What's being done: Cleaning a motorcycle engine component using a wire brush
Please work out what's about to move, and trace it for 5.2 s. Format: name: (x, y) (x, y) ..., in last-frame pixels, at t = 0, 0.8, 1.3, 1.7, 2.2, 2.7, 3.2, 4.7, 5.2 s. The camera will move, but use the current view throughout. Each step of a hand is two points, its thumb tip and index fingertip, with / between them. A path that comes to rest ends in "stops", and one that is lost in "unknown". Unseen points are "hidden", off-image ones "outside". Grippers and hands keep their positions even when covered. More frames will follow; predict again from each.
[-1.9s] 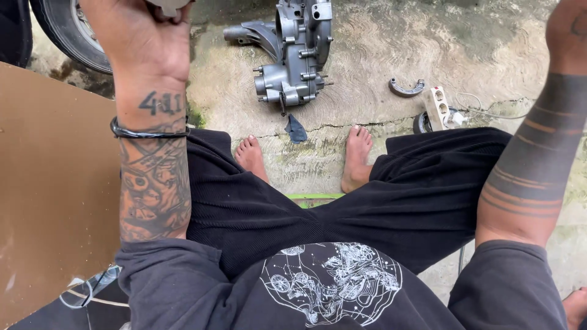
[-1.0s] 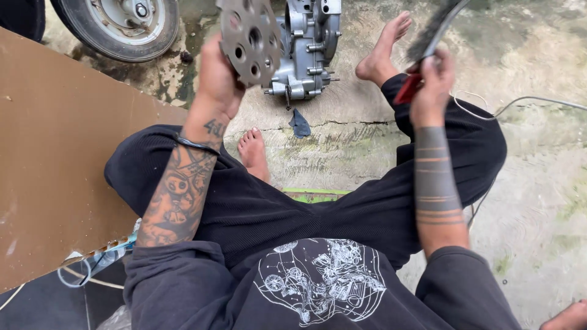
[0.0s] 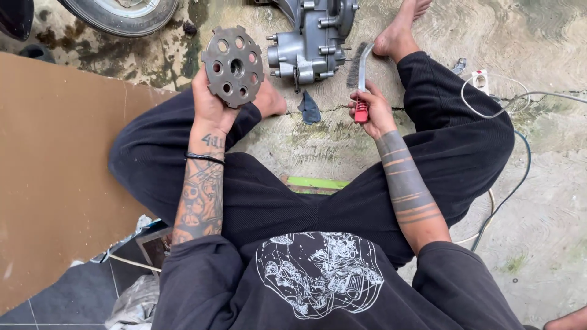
round perforated metal clutch plate: (234, 67) (290, 81) (294, 90) (289, 91) (292, 92) (293, 95) (295, 98) stops
wire brush with red handle: (361, 82) (347, 70) (355, 83) (348, 83) (327, 95) (323, 95) (323, 107) (316, 101) (320, 96)
left hand: (217, 51)/(230, 57) (280, 73)/(288, 81) (287, 81)/(295, 88) (287, 81)/(294, 87) (289, 83)/(296, 88) (288, 84)/(296, 88) (289, 89)/(296, 91) stops
right hand: (358, 91)/(360, 81) (351, 85)/(351, 66) (362, 101)/(361, 78) (355, 103)/(351, 78) (337, 113)/(331, 92) (335, 115)/(328, 95) (335, 122)/(327, 103) (328, 115)/(320, 100) (334, 111)/(327, 95)

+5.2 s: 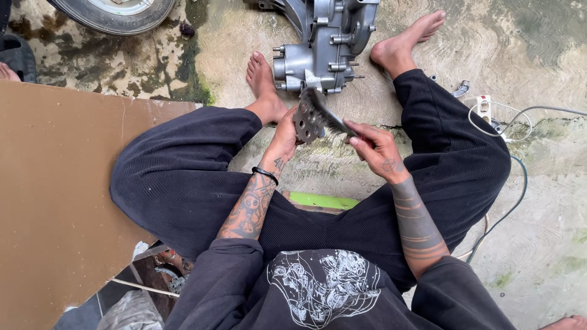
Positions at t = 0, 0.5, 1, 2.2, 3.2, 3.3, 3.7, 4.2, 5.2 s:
left hand: (305, 108)/(311, 109) (306, 105)/(312, 109) (306, 103)/(312, 107) (304, 105)/(310, 109) (304, 106)/(310, 109) (305, 106)/(312, 109) (305, 105)/(312, 108) (305, 104)/(309, 115) (304, 96)/(305, 115)
right hand: (351, 139)/(344, 122) (348, 138)/(342, 122) (352, 134)/(347, 119) (350, 134)/(344, 118) (346, 136)/(340, 122) (347, 136)/(341, 121) (344, 137)/(339, 123) (341, 140)/(336, 125) (350, 131)/(345, 110)

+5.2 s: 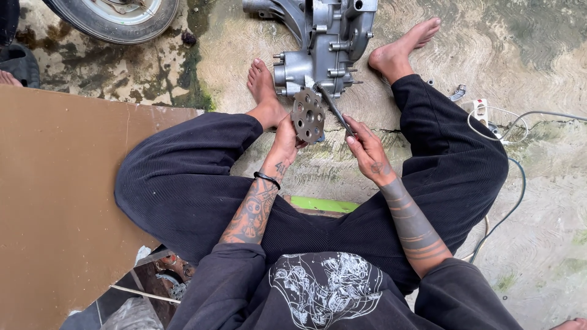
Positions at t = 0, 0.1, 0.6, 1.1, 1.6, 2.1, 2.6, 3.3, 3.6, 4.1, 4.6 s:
round perforated metal clutch plate: (308, 116) (309, 116) (311, 118) (310, 119) (311, 120) (312, 120) (312, 120) (308, 114) (297, 109) (300, 113) (292, 108)
wire brush with red handle: (342, 120) (339, 122) (337, 121) (333, 122) (334, 122) (335, 120) (336, 121) (356, 113) (319, 138) (322, 136) (357, 101)
left hand: (305, 102)/(306, 121) (303, 106)/(304, 123) (305, 108)/(307, 122) (305, 106)/(308, 119) (305, 108)/(308, 119) (307, 109)/(309, 120) (308, 109)/(308, 120) (304, 100)/(303, 108) (290, 101)/(295, 109) (288, 98)/(292, 108) (282, 91)/(290, 107)
right hand: (350, 136)/(345, 115) (347, 138)/(340, 118) (347, 137)/(340, 118) (341, 140)/(334, 120) (341, 139)/(334, 119) (345, 139)/(338, 120) (344, 137)/(338, 116) (365, 129)/(357, 112) (332, 152)/(322, 135) (334, 148)/(325, 132) (358, 116)/(359, 102)

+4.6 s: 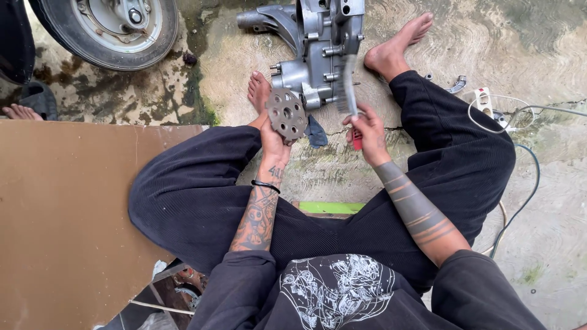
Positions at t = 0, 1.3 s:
wire brush with red handle: (352, 103) (312, 143)
right hand: (354, 117)/(354, 103) (324, 160)/(316, 142)

